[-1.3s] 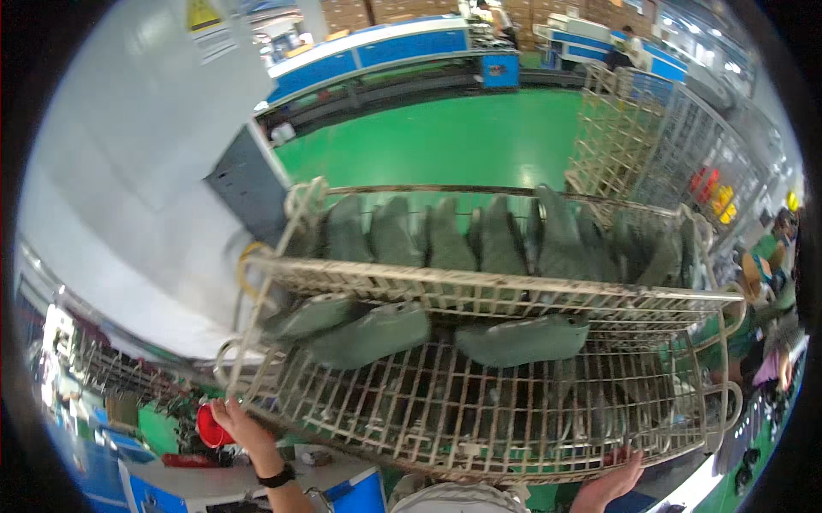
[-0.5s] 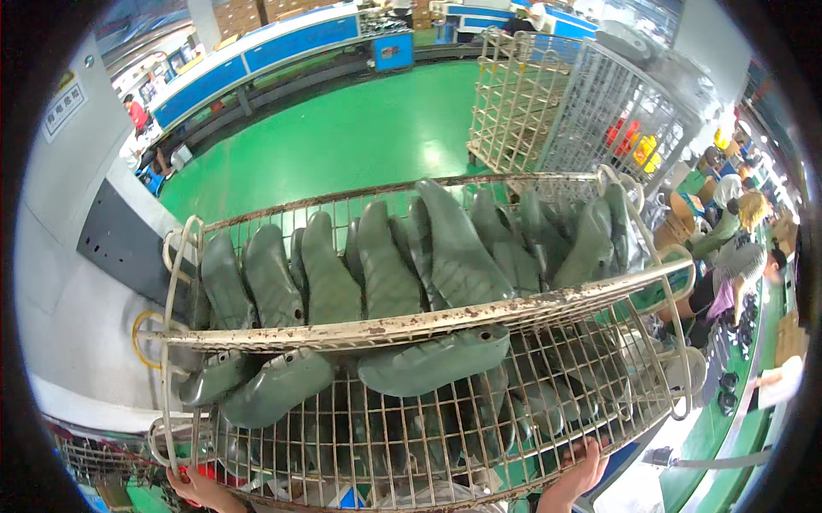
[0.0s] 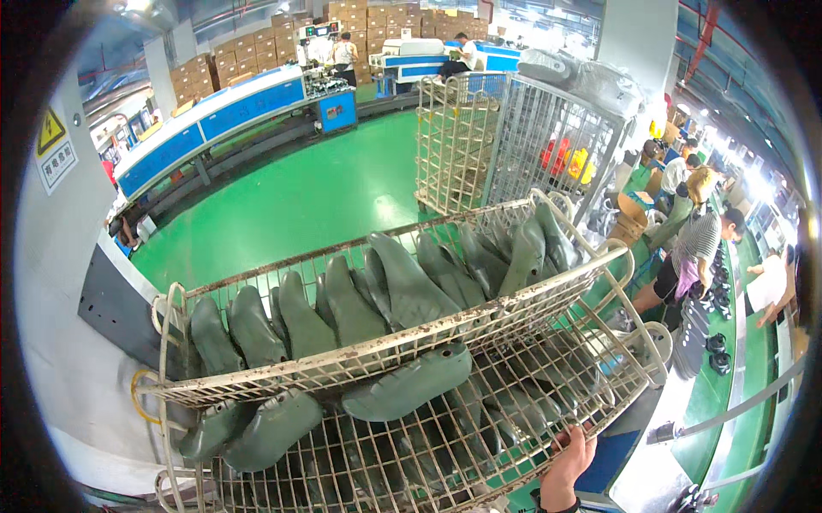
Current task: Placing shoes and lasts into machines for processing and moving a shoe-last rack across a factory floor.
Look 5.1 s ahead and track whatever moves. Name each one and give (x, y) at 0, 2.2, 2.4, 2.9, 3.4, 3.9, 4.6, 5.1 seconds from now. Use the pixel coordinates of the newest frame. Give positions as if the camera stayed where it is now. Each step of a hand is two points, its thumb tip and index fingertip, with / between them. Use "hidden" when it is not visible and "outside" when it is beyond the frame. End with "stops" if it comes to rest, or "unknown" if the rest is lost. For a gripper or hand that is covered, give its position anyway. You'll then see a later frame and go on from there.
wire rack loaded with green shoe lasts: (405, 372) (429, 354) (444, 360) (457, 371) (468, 378) (399, 365) (345, 343) (389, 352)
left hand: outside (175, 478)/(157, 461) (157, 448)/(142, 446) (149, 409)/(151, 407) (147, 394)/(155, 385) (167, 451)/(164, 444) (151, 413)/(158, 409) (146, 332)/(137, 338)
right hand: (578, 429)/(584, 422) (575, 445)/(584, 438) (574, 451)/(582, 447) (556, 447)/(567, 445) (550, 444)/(559, 446) (597, 437)/(601, 439) (595, 439)/(587, 442) (516, 458)/(522, 447)

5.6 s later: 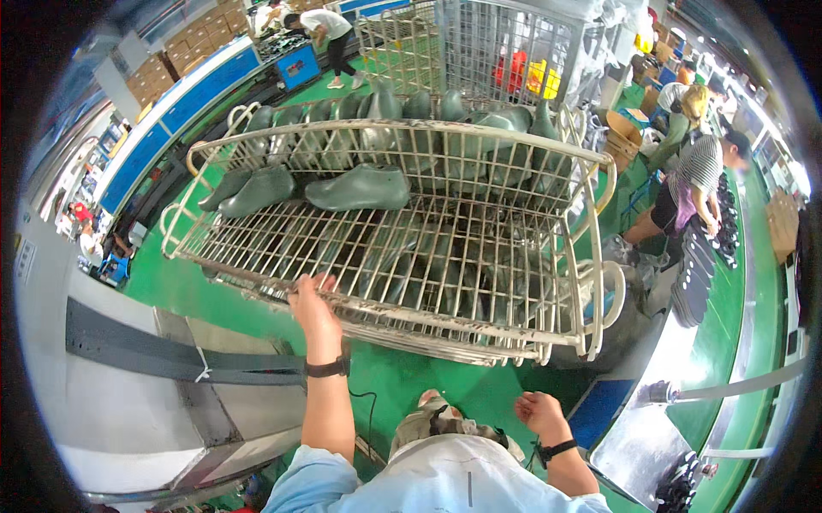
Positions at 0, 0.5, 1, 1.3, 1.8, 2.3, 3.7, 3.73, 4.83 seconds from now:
wire rack loaded with green shoe lasts: (392, 224) (410, 219) (426, 226) (482, 197) (477, 217) (487, 200) (376, 255) (370, 247) (304, 245)
left hand: (302, 275)/(309, 278) (297, 290)/(301, 292) (476, 360)/(435, 365) (632, 340)/(590, 332) (597, 340)/(578, 340) (590, 378)/(565, 378) (378, 382)/(341, 389) (369, 372)/(339, 385) (273, 345)/(288, 349)
right hand: (529, 393)/(525, 394) (585, 306)/(581, 306) (592, 217)/(593, 220) (593, 128)/(578, 129) (564, 113)/(558, 108) (576, 113)/(558, 112) (436, 120)/(430, 108) (436, 122)/(428, 113) (378, 152)/(375, 147)

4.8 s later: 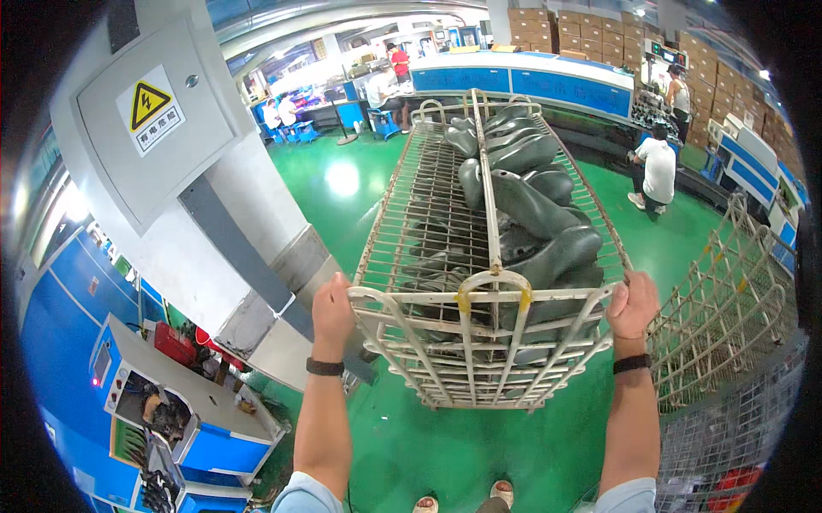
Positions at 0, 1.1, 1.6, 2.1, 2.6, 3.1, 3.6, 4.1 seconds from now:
wire rack loaded with green shoe lasts: (485, 263) (476, 247) (478, 241) (470, 234) (511, 228) (511, 228) hidden hidden
empty cream wire rack: (719, 314) (719, 314) (719, 314) (719, 314) (719, 314) (719, 314) (788, 360) (788, 361)
left hand: (336, 275)/(347, 292) (341, 286)/(348, 296) (350, 303)/(352, 308) (341, 331)/(334, 324) (483, 323)/(459, 315) (606, 309)/(599, 314) (651, 289)/(645, 291) (656, 270)/(652, 271)
right hand: (620, 281)/(625, 274) (592, 261)/(600, 259) (586, 252)/(592, 243) (617, 291)/(615, 271) (659, 375)/(656, 379) (756, 313)/(757, 313) (780, 323)/(779, 331) (782, 347)/(776, 350)

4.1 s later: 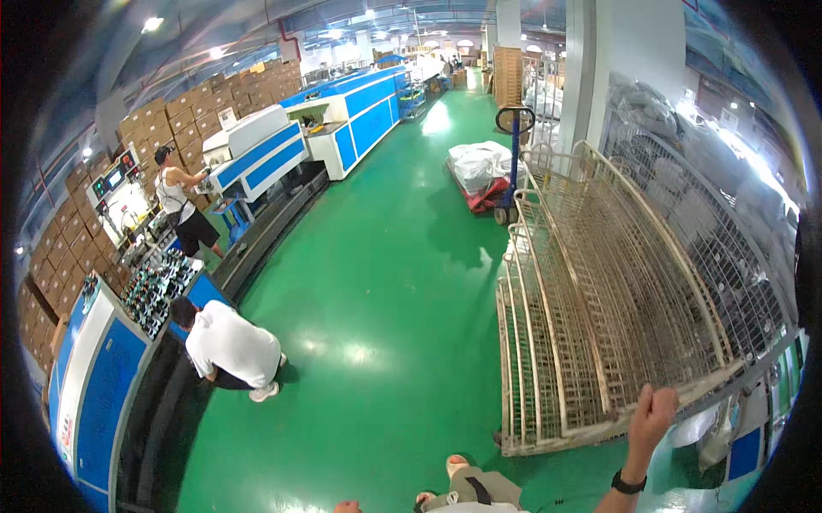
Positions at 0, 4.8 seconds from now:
empty cream wire rack: (604, 308) (571, 182)
left hand: (358, 504)/(358, 505) (473, 155)/(470, 168)
right hand: (649, 387)/(651, 409) (532, 14)/(524, 7)

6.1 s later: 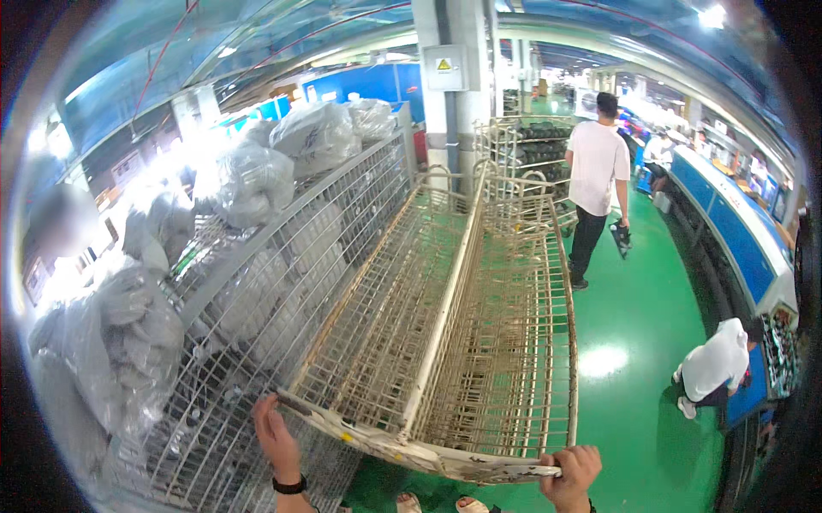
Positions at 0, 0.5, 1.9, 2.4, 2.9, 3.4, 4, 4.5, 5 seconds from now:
empty cream wire rack: (443, 327) (445, 319) (455, 285) (470, 246) (473, 207) (474, 195) (477, 187) (470, 173) (460, 166)
left hand: (274, 409)/(274, 395) (288, 401)/(301, 404) (344, 318)/(353, 325) (392, 249)/(386, 258) (405, 206)/(400, 214) (407, 203)/(405, 214) (401, 211)/(401, 221) (418, 195)/(419, 205) (426, 189)/(427, 198)
right hand: (549, 457)/(558, 462) (583, 454)/(576, 464) (592, 347)/(589, 359) (571, 264)/(572, 274) (546, 220)/(548, 225) (549, 216)/(550, 223) (556, 223)/(556, 228) (555, 197)/(555, 204) (536, 177)/(537, 181)

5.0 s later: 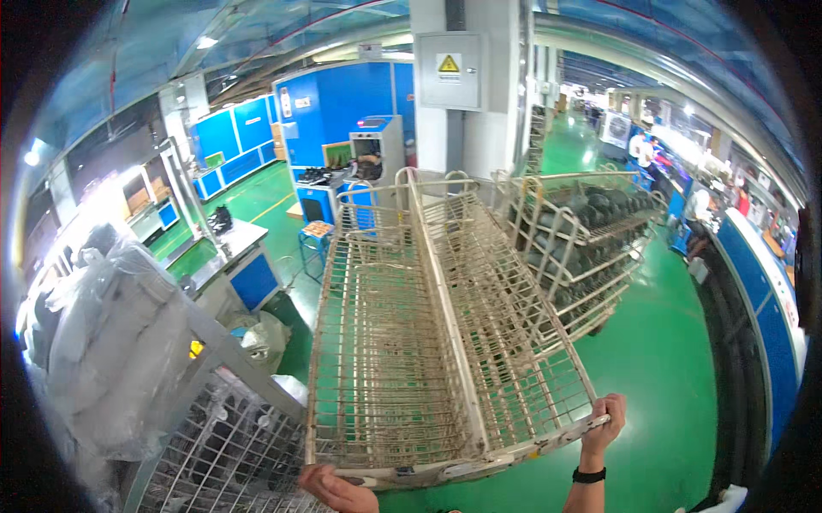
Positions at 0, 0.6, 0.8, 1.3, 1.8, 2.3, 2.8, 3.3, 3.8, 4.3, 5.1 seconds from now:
empty cream wire rack: (437, 340) (400, 305) (393, 292) (375, 260) (333, 247) (338, 232) (374, 215) (372, 200) (358, 199) (342, 194) (308, 187)
left hand: (320, 474)/(330, 475) (374, 424)/(369, 414) (366, 398)/(360, 389) (303, 315)/(307, 322) (238, 304)/(242, 309) (245, 276)/(248, 277) (257, 245)/(264, 249) (279, 224)/(285, 232) (287, 225)/(292, 233) (265, 201)/(271, 211) (261, 187)/(268, 194)
right hand: (602, 398)/(602, 406) (575, 310)/(576, 321) (557, 286)/(555, 293) (463, 243)/(474, 254) (413, 277)/(422, 271) (408, 283)/(413, 276) (399, 285)/(407, 276) (407, 272)/(420, 264) (433, 278)/(445, 279) (374, 286)/(381, 282) (292, 250)/(298, 252)

